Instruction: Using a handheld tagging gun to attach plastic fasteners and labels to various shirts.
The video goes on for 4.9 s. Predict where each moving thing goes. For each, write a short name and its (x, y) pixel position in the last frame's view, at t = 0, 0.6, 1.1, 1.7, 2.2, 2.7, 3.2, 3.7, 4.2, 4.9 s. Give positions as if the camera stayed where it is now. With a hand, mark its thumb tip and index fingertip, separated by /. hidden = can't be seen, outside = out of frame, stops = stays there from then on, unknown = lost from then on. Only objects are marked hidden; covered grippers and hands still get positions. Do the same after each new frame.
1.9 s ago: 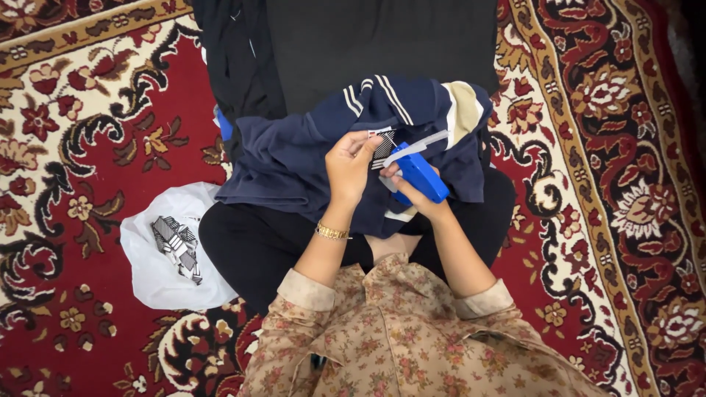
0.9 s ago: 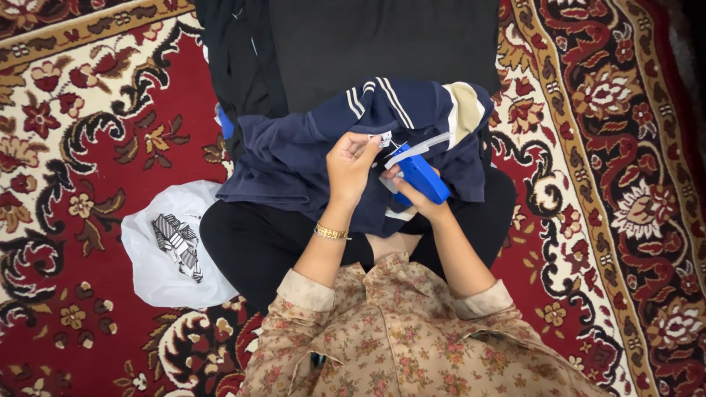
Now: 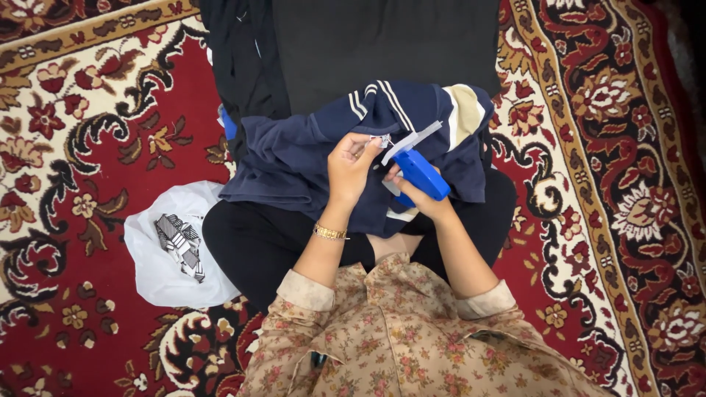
right hand: (394, 180)/(393, 175) (393, 181)/(392, 177) (392, 183)/(391, 178) (387, 183)/(388, 177) (385, 183)/(387, 178) (383, 178)/(384, 174) (391, 179)/(397, 155) (391, 176)/(393, 145) (391, 179)/(391, 145) (388, 177)/(390, 160)

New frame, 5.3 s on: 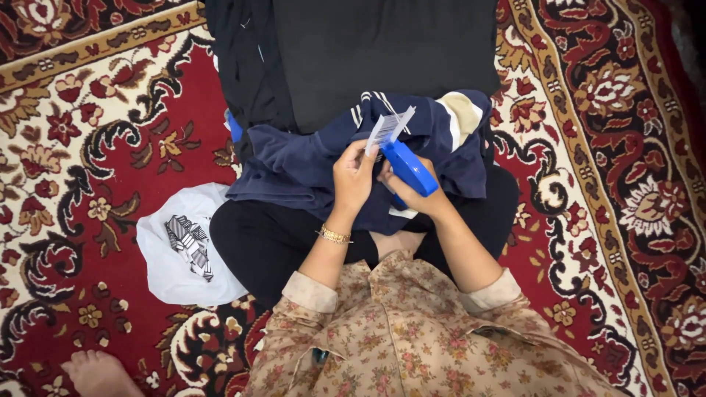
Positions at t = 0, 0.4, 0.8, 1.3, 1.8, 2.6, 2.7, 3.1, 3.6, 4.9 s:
blue tagging gun: (408, 169) (407, 166) (407, 166) (408, 165) (405, 163) (421, 173) (424, 172) (434, 167) (438, 173) (382, 44)
navy polo shirt with beige stripe: (324, 160) (324, 160) (324, 160) (324, 161) (324, 161) (320, 163) (320, 163) (320, 163) (317, 163) (373, 177)
striped hang tag with white back: (378, 159) (378, 158) (379, 158) (378, 158) (377, 158) (375, 147) (376, 147) (377, 150) (371, 149) (362, 171)
left hand: (377, 147)/(377, 142) (376, 147)/(377, 142) (376, 145)/(377, 139) (376, 146)/(376, 140) (373, 144)/(373, 139) (369, 139)/(367, 131) (370, 138)/(368, 130) (372, 138)/(371, 129) (364, 134)/(362, 127) (355, 163)/(327, 144)
right hand: (385, 175)/(383, 178) (385, 177)/(383, 179) (385, 173)/(385, 178) (386, 172)/(387, 178) (386, 168)/(389, 181) (398, 181)/(392, 183) (399, 180)/(394, 183) (407, 176)/(399, 179) (413, 182)/(407, 182) (388, 68)/(399, 32)

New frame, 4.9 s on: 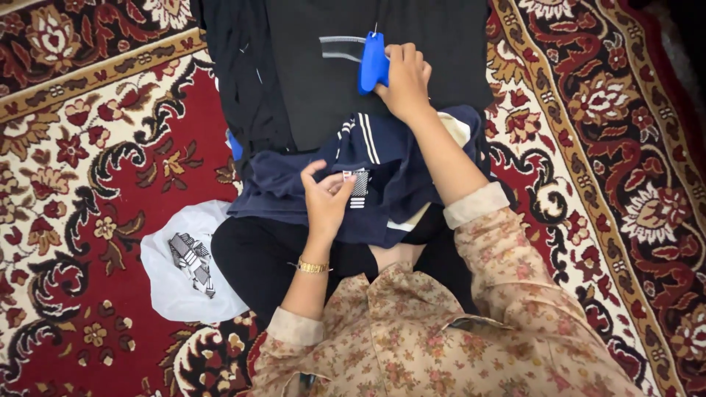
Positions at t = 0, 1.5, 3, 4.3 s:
blue tagging gun: (373, 63) (228, 79) stops
navy polo shirt with beige stripe: (370, 193) (369, 189) (544, 253) (629, 262)
striped hang tag with white back: (359, 187) (374, 192) (604, 248) outside
left hand: (351, 181)/(324, 163) (300, 154)/(295, 148) (649, 97)/(641, 57) outside
right hand: (380, 86)/(388, 51) (434, 130)/(439, 125) outside unknown

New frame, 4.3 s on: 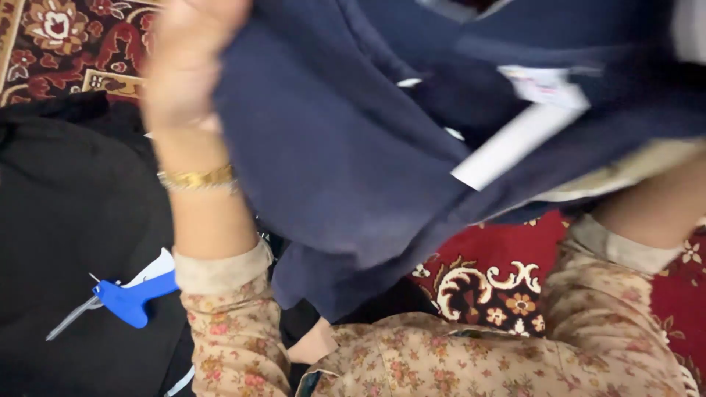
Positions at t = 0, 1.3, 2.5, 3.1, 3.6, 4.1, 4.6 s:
navy polo shirt with beige stripe: (397, 165) (398, 156) (391, 128) (379, 144) (395, 154) (404, 160) (396, 169)
striped hang tag with white back: (513, 144) (407, 69) stops
left hand: (282, 24)/outside (316, 99)/(319, 80) (349, 169)/(336, 147) (344, 187)/(334, 164) (337, 221)/(340, 197) (330, 249)/(340, 221) (316, 261)/(327, 252)

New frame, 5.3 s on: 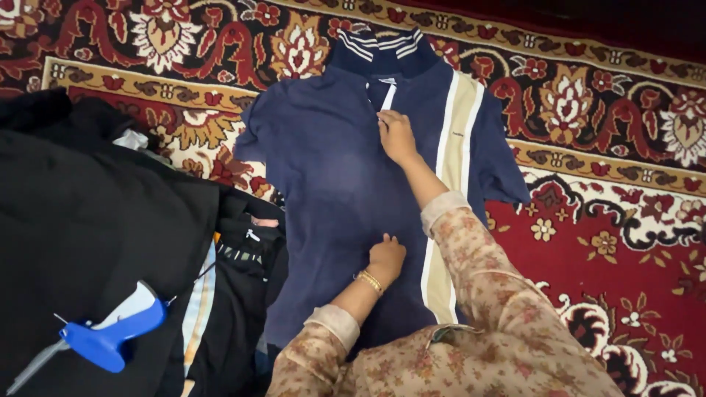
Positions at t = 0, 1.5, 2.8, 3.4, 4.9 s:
blue tagging gun: (110, 333) (110, 333) (110, 333) (110, 333) (178, 181)
navy polo shirt with beige stripe: (375, 198) (369, 200) (377, 196) (368, 165) (368, 165)
left hand: (385, 260)/(390, 248) (395, 257)/(396, 255) (368, 119)/(370, 95) (380, 156)/(382, 136) (154, 297)/(138, 307)
right hand: (379, 123)/(376, 114) (402, 87)/(404, 83) (394, 104)/(385, 95) (406, 114)/(404, 89) (221, 151)/(217, 153)

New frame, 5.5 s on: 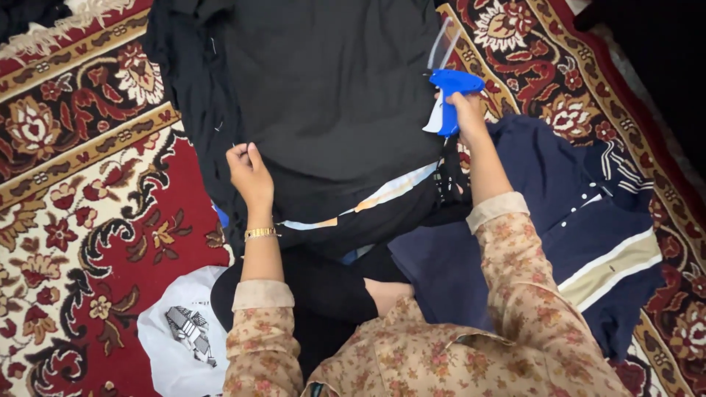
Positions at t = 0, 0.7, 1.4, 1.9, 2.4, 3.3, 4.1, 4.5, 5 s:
blue tagging gun: (452, 92) (488, 117) (486, 273) (385, 92) (388, 98) (408, 168) (375, 188) (237, 264) (206, 320)
black T-shirt with white chest logo: (331, 83) (336, 111) (350, 234) (348, 228) (365, 230) (365, 268) (344, 271) stops
left hand: (253, 145)/(249, 147) (245, 180)/(240, 172) (284, 344)/(272, 340) (281, 123)/(281, 112) (301, 129)/(293, 125) (298, 191)/(295, 186) (226, 245)/(226, 239) (194, 335)/(191, 330) (227, 324)/(222, 319)
right hand: (444, 97)/(445, 90) (482, 115)/(477, 113) (483, 268)/(491, 275) (373, 100)/(384, 101) (373, 107)/(381, 101) (397, 175)/(403, 162) (372, 191)/(367, 179) (231, 287)/(226, 274) (199, 346)/(200, 332)

